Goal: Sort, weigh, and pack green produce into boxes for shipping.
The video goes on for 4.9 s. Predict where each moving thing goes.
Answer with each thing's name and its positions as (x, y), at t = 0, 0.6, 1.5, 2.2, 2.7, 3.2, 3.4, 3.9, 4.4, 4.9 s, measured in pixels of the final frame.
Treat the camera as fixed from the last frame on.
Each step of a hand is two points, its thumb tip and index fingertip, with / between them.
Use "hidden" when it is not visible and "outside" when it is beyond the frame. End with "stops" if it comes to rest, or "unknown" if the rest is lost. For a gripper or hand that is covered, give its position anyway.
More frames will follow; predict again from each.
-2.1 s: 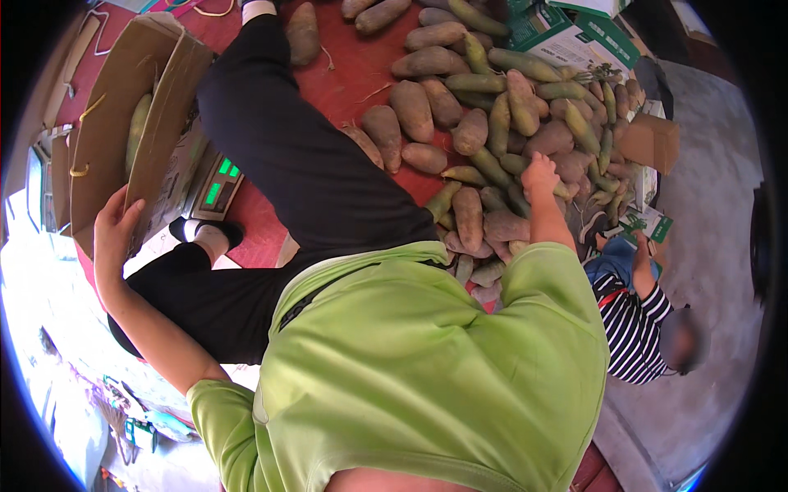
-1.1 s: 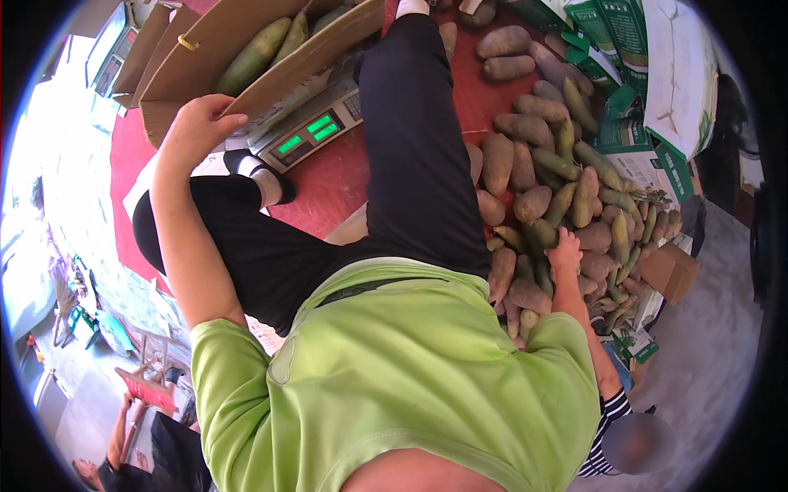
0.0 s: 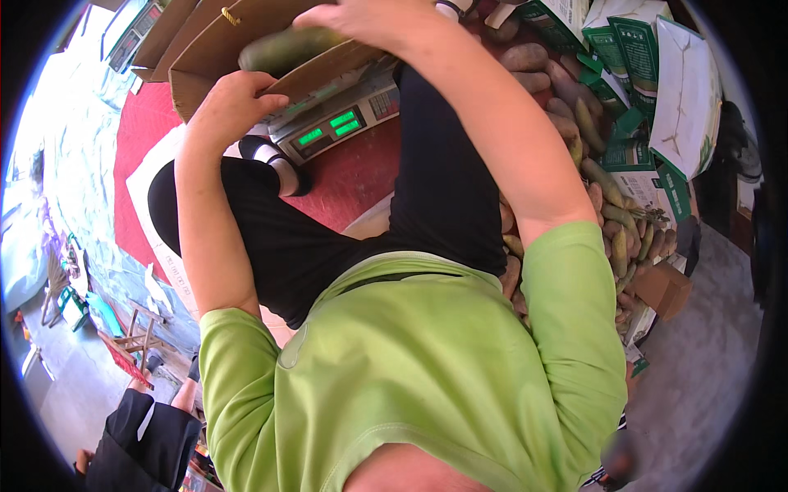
open cardboard box with yellow handles: (295, 55) (297, 52) (309, 36) (309, 33) (310, 51) (315, 54) (314, 54) (314, 55) (308, 57) (307, 50)
plump green radish: (289, 49) (316, 48) stops
tapered green radish with root tail: (566, 216) (566, 216) (566, 216) (566, 216) (566, 216) (566, 216) (566, 216) (566, 216) (561, 215) (544, 239)
left hand: (281, 98)/(271, 93) (272, 96)/(266, 77) (261, 93)/(261, 76) (260, 90)/(259, 73) (286, 89)/(275, 73) (298, 84)/(281, 68) (298, 85)/(280, 69) (296, 92)/(281, 75) (284, 93)/(273, 72) (271, 88)/(265, 66)
right hand: (311, 11)/outside (515, 184)/(518, 177) (480, 230)/(482, 225) (549, 242)/(553, 240) (544, 228)/(561, 225) (549, 225)/(563, 227) (548, 229)/(565, 228) (550, 231)/(560, 230) (545, 227)/(551, 228) (543, 243)/(538, 244)

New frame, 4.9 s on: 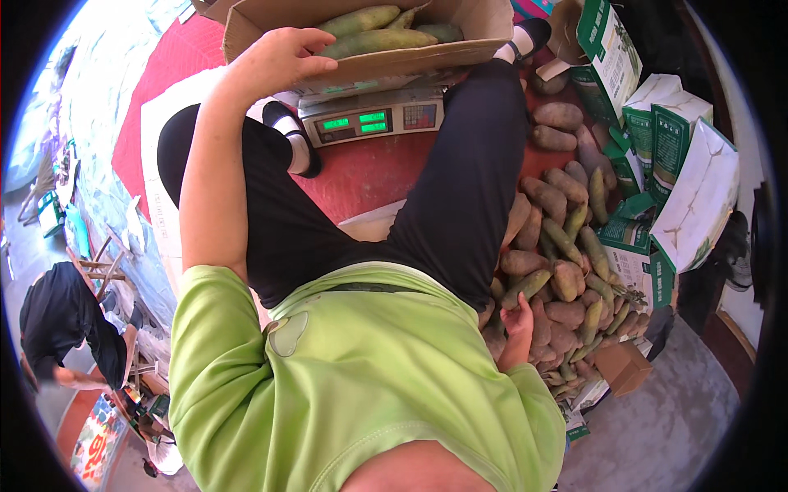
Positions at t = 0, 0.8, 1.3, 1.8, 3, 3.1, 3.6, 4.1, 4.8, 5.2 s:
open cardboard box with yellow handles: (372, 39) (358, 26) (362, 21) (361, 26) (369, 29) stops
tapered green radish with root tail: (526, 289) (576, 175) outside (413, 14) stops
left hand: (325, 63)/(326, 40) (319, 62)/(317, 35) (316, 64)/(310, 43) (304, 57)/(301, 33) (313, 57)/(309, 35) stops
right hand: (522, 293)/(518, 293) (561, 209)/(573, 185) (505, 12)/outside (532, 24)/(533, 23) (518, 14)/(519, 11) (516, 14)/(517, 11) stops

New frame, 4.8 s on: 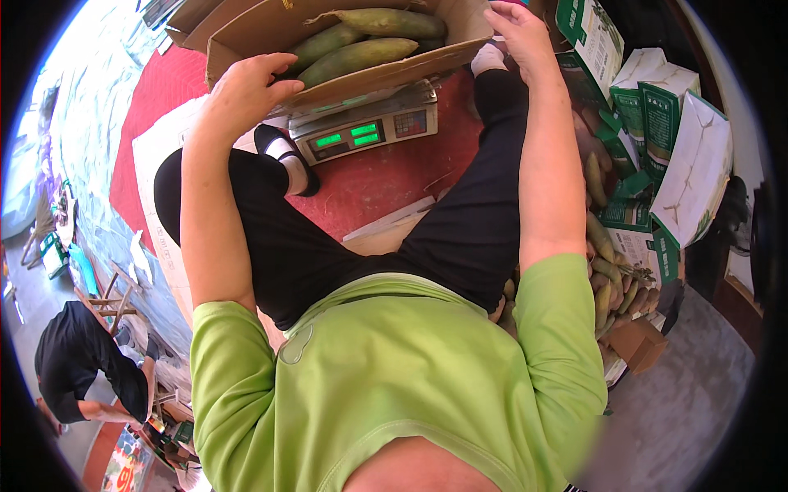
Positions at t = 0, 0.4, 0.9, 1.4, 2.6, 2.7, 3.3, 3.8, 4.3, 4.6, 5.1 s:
open cardboard box with yellow handles: (355, 44) (357, 43) (357, 42) (363, 43) (329, 23) (320, 25) (184, 70) (139, 269) (226, 294) (201, 311) (201, 311)
left hand: (297, 83)/(289, 59) (296, 84)/(290, 59) (291, 77)/(288, 50) (215, 45)/(185, 32) (236, 72)/(227, 95) (233, 76)/(227, 95) (173, 123)/(179, 137) (171, 304)/(180, 308) (204, 347)/(198, 351) (198, 211)/(187, 201) (272, 213)/(263, 207)
right hand: (490, 13)/(491, 9) (488, 12)/(489, 6) (487, 12)/(487, 7) (479, 8)/(484, 3) (475, 24)/(491, 34) (478, 22)/(494, 32) outside (203, 168)/(208, 155) (195, 198)/(204, 187) (262, 35)/(271, 30) (571, 162)/(568, 163)

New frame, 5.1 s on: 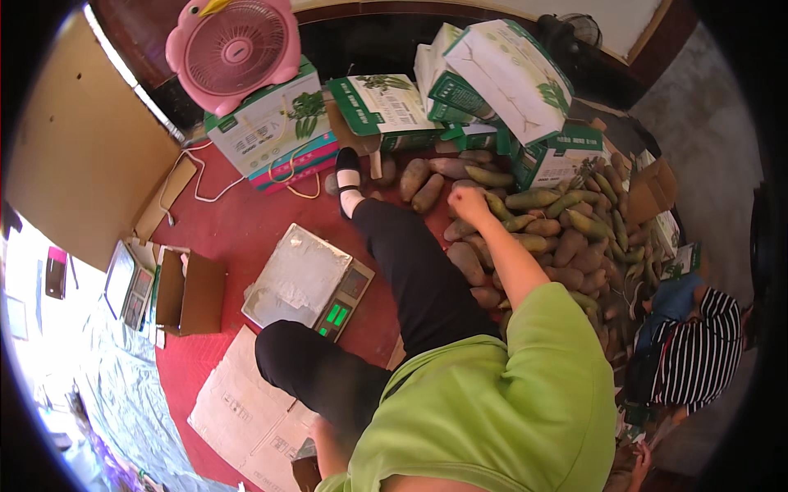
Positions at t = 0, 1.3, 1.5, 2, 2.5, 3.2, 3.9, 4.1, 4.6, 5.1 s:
green and white radish gift box: (507, 80) (507, 80) (507, 80) (516, 75) (525, 92) (525, 92) (468, 155) (456, 152) (452, 149) (448, 148)
left hand: (329, 411)/(320, 413) (219, 341)/(217, 333) (256, 282)/(254, 272) (297, 296)/(293, 287) (300, 297)/(296, 288) (303, 298)/(298, 288) (304, 297)/(299, 287) (304, 298)/(298, 288) (294, 309)/(288, 302) (295, 309)/(288, 301)
right hand: (446, 199)/(447, 201) (529, 170)/(528, 174) (553, 142)/(557, 148) (520, 131)/(537, 123) (515, 192)/(518, 187) (479, 222)/(485, 207) (525, 154)/(531, 127) (509, 132)/(505, 98) (482, 122)/(471, 95) (476, 120)/(474, 110)

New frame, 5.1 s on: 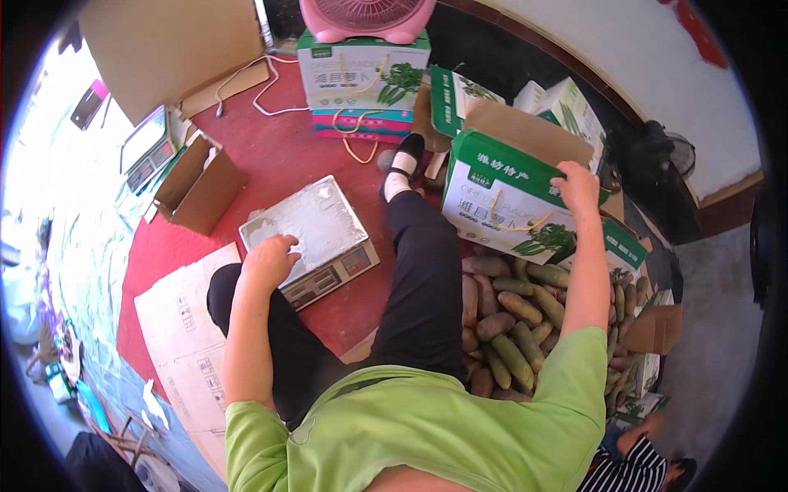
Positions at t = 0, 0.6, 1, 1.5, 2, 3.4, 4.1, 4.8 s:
green and white radish gift box: (517, 191) (372, 108) (288, 202) (285, 208) (298, 203) (297, 210) (289, 214) (289, 198)
thick green radish: hidden hidden hidden hidden hidden (507, 348) (440, 157) hidden
left hand: (296, 255)/(293, 244) (288, 256)/(286, 245) (280, 260)/(277, 249) (221, 239)/(223, 231) (210, 235)/(214, 227) (249, 251)/(245, 245) (247, 256)/(240, 255) (237, 257)/(234, 250)
right hand: (556, 182)/(559, 171) (431, 98)/(435, 90) (322, 195)/(324, 193) (323, 205)/(318, 196) (475, 247)/(474, 242) (506, 365)/(518, 342) (448, 184)/(455, 139) (264, 205)/(257, 194)

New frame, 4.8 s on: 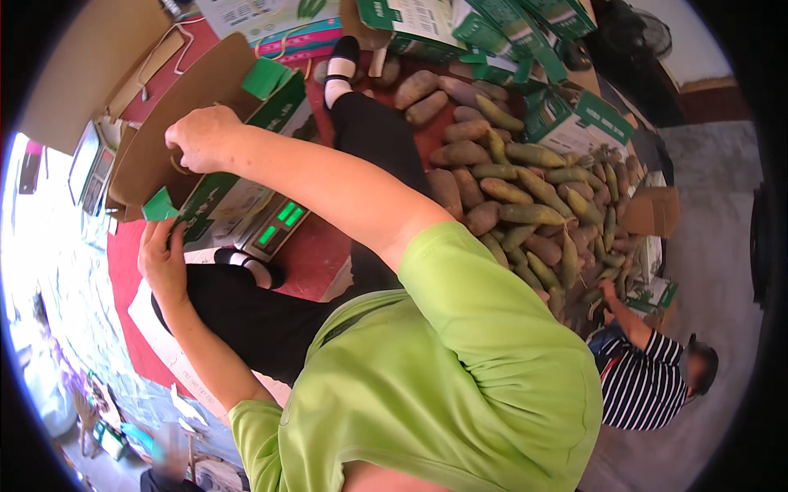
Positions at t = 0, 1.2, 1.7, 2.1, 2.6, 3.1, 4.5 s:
green and white radish gift box: (212, 141) (233, 145) (222, 152) (219, 155) (219, 159) (214, 146) (228, 145)
yellowish green radish: (532, 214) (525, 214) (522, 204) (468, 95) (210, 62) (213, 145) hidden
right hand: (189, 160)/(179, 152) (542, 203)/(541, 216) (533, 191)/(540, 195) (460, 102)/(484, 79) (240, 64)/(227, 15) (223, 122)/(215, 105) (498, 212)/(516, 215)

